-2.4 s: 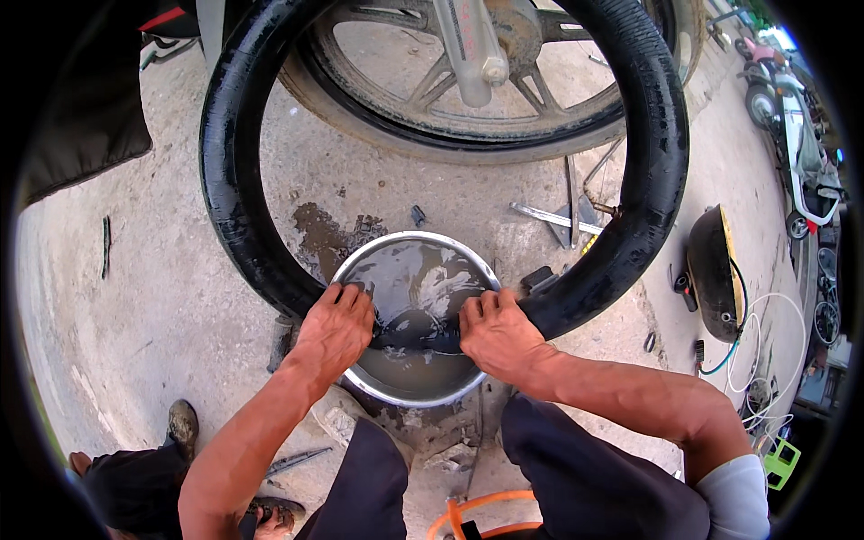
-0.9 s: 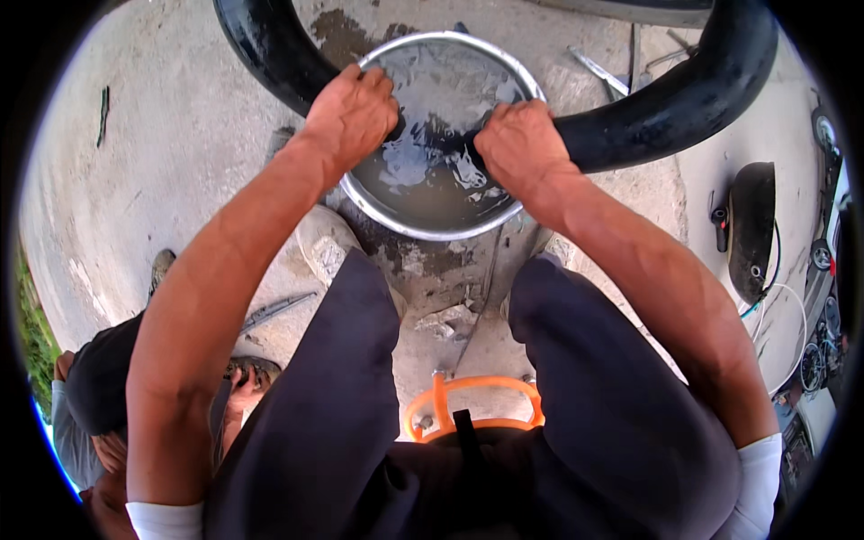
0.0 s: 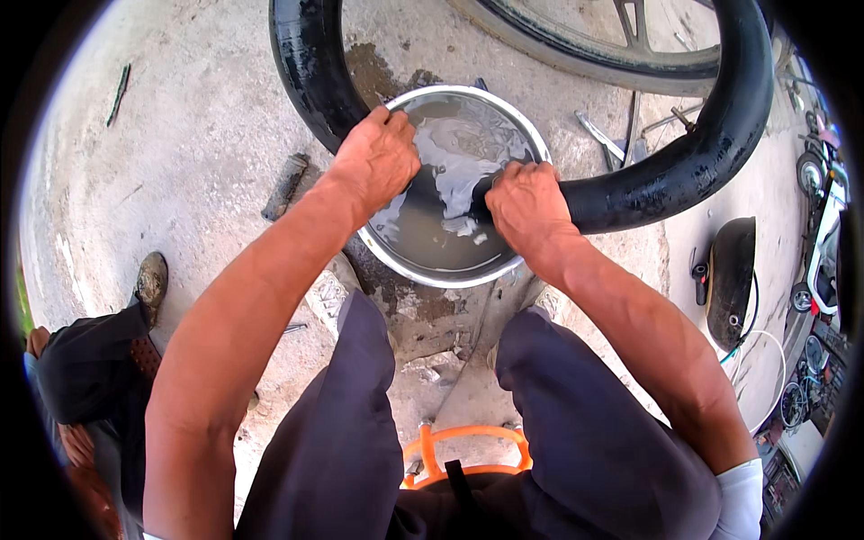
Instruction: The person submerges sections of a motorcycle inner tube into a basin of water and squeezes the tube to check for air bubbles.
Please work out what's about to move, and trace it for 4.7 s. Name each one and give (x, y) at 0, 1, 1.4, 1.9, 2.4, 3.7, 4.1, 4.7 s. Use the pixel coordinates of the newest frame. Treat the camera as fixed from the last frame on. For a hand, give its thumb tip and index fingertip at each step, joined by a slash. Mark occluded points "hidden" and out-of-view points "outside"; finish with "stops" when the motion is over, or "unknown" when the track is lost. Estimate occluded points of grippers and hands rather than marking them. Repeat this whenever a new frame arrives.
black motorcycle inner tube: (319, 81) (306, 72) (301, 66) (297, 65) (296, 67) (295, 68) stops

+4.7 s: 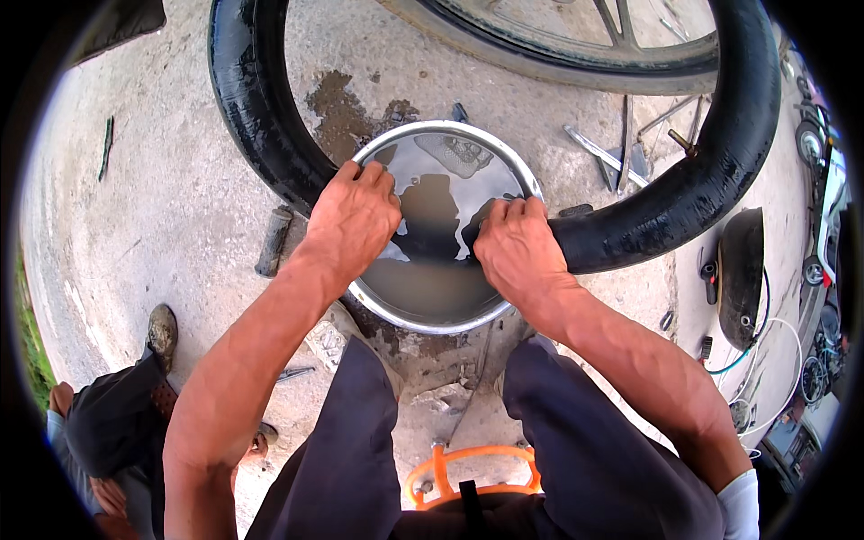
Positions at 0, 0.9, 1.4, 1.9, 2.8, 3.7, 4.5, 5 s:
black motorcycle inner tube: (263, 127) (265, 137) (260, 121) (256, 104) (281, 71) (242, 105) stops
left hand: (373, 214)/(372, 211) (369, 226)/(377, 216) (370, 230)/(380, 220) (361, 245)/(383, 224) outside (351, 274)/(368, 212) (355, 255)/(370, 211) (359, 233)/(367, 209)
right hand: (501, 238)/(513, 235) (510, 254)/(510, 233) (520, 283)/(511, 239) unknown

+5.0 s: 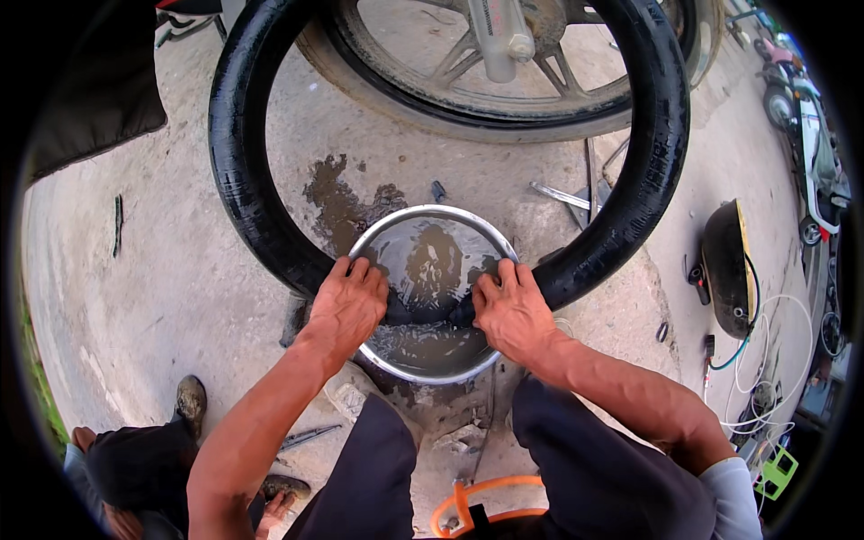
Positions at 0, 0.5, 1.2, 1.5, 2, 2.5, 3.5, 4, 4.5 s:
black motorcycle inner tube: (251, 205) (257, 206) (281, 219) (284, 228) (281, 239) (305, 225) (308, 212) (313, 216) (282, 236)
right hand: (483, 317)/(488, 292) (480, 319)/(487, 292) (481, 325)/(488, 290) (486, 332)/(487, 291) (498, 356)/(486, 315) (480, 340)/(457, 301) (477, 310)/(476, 302) (475, 317)/(466, 296) (523, 360)/(492, 300)

